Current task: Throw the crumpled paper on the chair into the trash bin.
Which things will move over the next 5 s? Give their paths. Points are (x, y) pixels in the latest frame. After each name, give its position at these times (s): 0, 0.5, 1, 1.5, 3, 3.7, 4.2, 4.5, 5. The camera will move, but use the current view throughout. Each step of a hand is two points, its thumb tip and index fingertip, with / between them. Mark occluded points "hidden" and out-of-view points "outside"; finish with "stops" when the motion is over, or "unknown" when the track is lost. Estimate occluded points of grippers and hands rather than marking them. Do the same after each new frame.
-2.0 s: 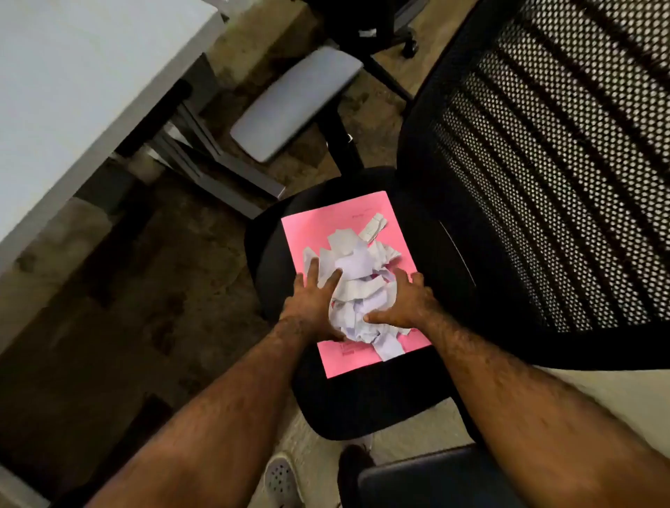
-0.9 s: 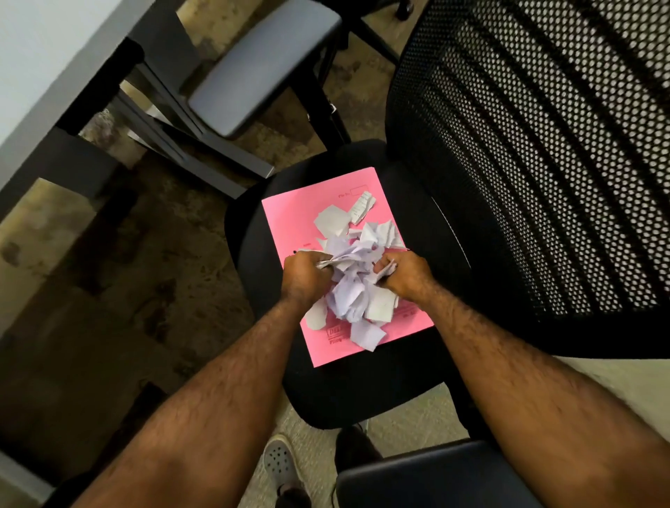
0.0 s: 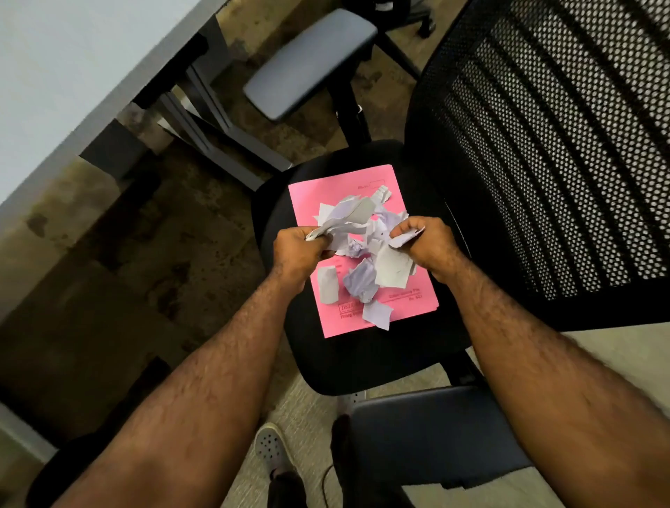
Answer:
large bunch of crumpled paper: (366, 233) (326, 229) (201, 287) (77, 425) (104, 488) (104, 488) hidden hidden hidden
crumpled white paper wad: hidden hidden (387, 230) (387, 230) (387, 230) (387, 230) (387, 230) (387, 230) (372, 232)
left hand: (328, 236)/(329, 237) (276, 248)/(279, 248) (136, 336)/(131, 339) outside outside/(56, 507) (93, 391)/(101, 372) (283, 313)/(265, 257) (342, 305)/(330, 251) (339, 278)/(348, 231)
right hand: (392, 247)/(392, 239) (336, 242)/(334, 236) (191, 300)/(185, 299) (35, 460)/(21, 464) (52, 506)/(65, 494) (101, 394)/(124, 382) (292, 272)/(327, 247) (356, 249)/(394, 222) (352, 247)/(372, 211)

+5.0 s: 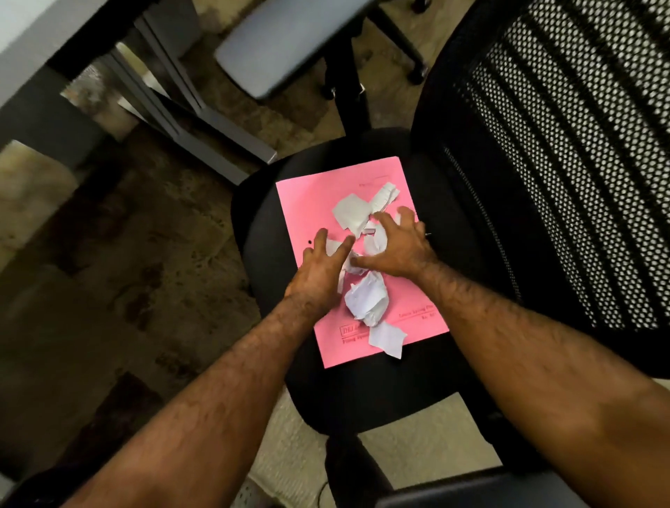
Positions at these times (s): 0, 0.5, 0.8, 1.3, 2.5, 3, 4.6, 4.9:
crumpled white paper scraps: (339, 257) (346, 271) (351, 282) (371, 291) (367, 257) (303, 286) outside hidden
crumpled white paper wad: (377, 239) (375, 257) (390, 246) (386, 247) (414, 239) (363, 243) outside hidden
left hand: (339, 295)/(350, 239) (338, 263)/(343, 250) (350, 290)/(348, 270) (365, 301)/(361, 278) (358, 256)/(355, 237) (303, 272)/(298, 276) outside outside
right hand: (355, 259)/(378, 214) (379, 246)/(378, 231) (387, 233)/(395, 223) (377, 262)/(378, 245) (397, 234)/(401, 218) (342, 237)/(344, 220) outside outside

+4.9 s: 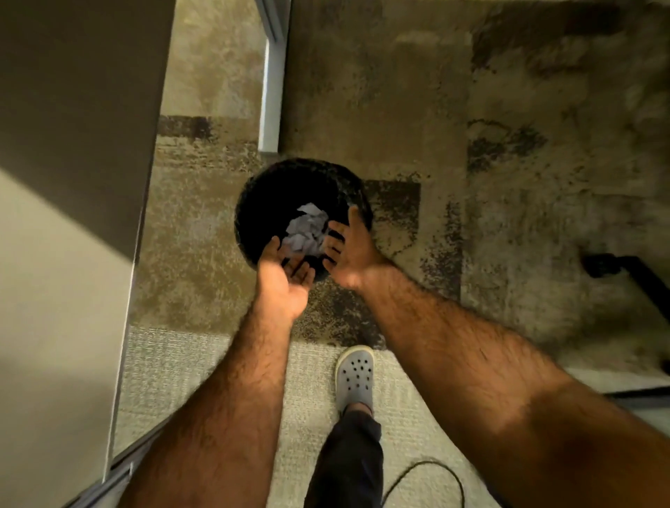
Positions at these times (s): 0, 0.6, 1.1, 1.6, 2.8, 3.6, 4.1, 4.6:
left hand: (286, 237)/(303, 243) (526, 286)/(557, 293) outside outside outside outside outside outside
right hand: (356, 207)/(328, 224) (624, 215)/(542, 250) unknown

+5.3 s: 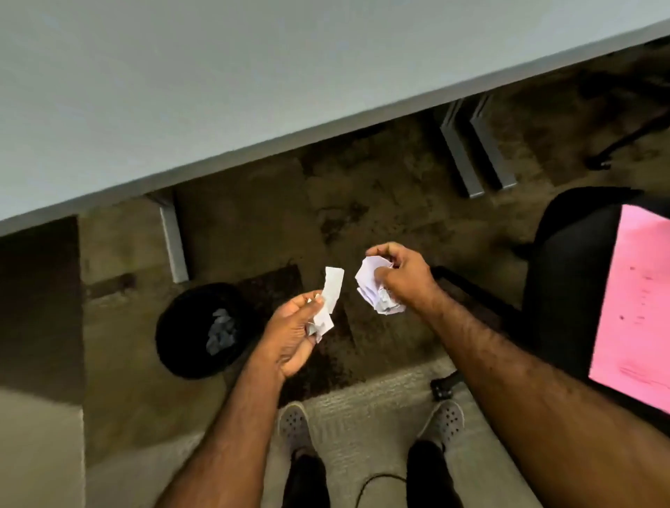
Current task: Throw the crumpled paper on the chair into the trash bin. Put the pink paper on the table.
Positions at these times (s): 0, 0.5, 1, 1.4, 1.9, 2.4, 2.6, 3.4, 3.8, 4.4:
torn white paper scraps: (326, 304) (155, 371) (150, 355) hidden hidden hidden hidden hidden hidden hidden
crumpled lavender-white paper: (378, 285) (201, 345) (185, 341) hidden hidden hidden hidden hidden hidden hidden
pink paper folder: (641, 304) (641, 304) (641, 304) (641, 304) (641, 304) (641, 304) (641, 304) (641, 304) (641, 304) (646, 322)
left hand: (325, 302)/(328, 298) (178, 363)/(176, 360) (153, 343)/(166, 341) (161, 335)/(178, 334) (202, 300)/(221, 308) (410, 266)/(390, 237) (608, 280)/(552, 223) outside outside/(665, 256) (624, 321)/(594, 302)
right hand: (380, 277)/(367, 262) (195, 338)/(195, 336) (177, 313)/(182, 327) (184, 309)/(182, 323) (229, 249)/(219, 271) (486, 195)/(448, 221) outside outside outside outside

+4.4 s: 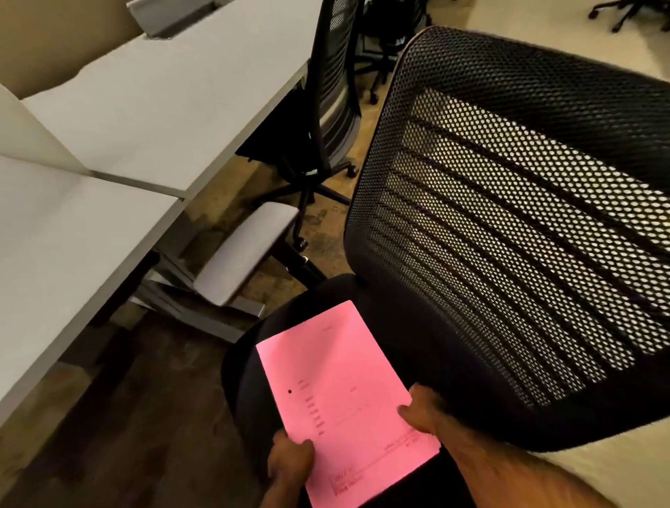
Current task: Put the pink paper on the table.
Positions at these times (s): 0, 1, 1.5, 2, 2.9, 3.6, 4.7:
pink paper folder: (344, 401) (272, 497) outside hidden outside outside outside
left hand: (310, 446)/(293, 441) outside unknown
right hand: (399, 407)/(413, 398) outside outside unknown

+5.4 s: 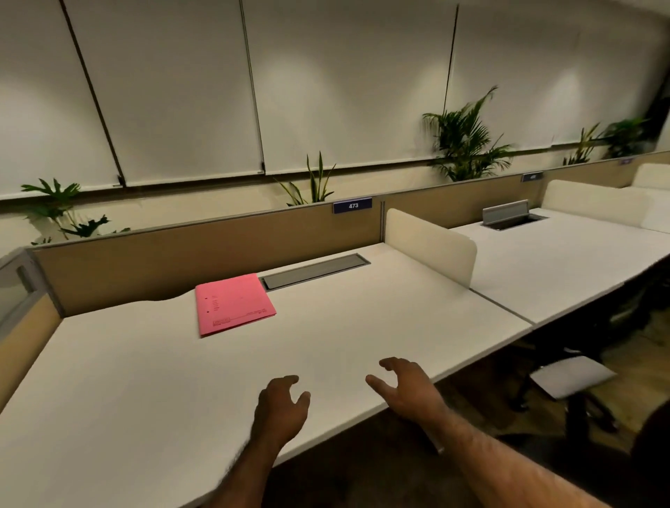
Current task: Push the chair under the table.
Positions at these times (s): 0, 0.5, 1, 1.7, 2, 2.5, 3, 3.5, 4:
black mesh office chair: (607, 445) (607, 445) (607, 445) (607, 445) outside outside outside outside outside
left hand: (306, 391)/(295, 375) (453, 449)/(422, 417) outside outside outside outside outside outside outside
right hand: (366, 377)/(378, 360) (552, 454)/(551, 420) outside unknown

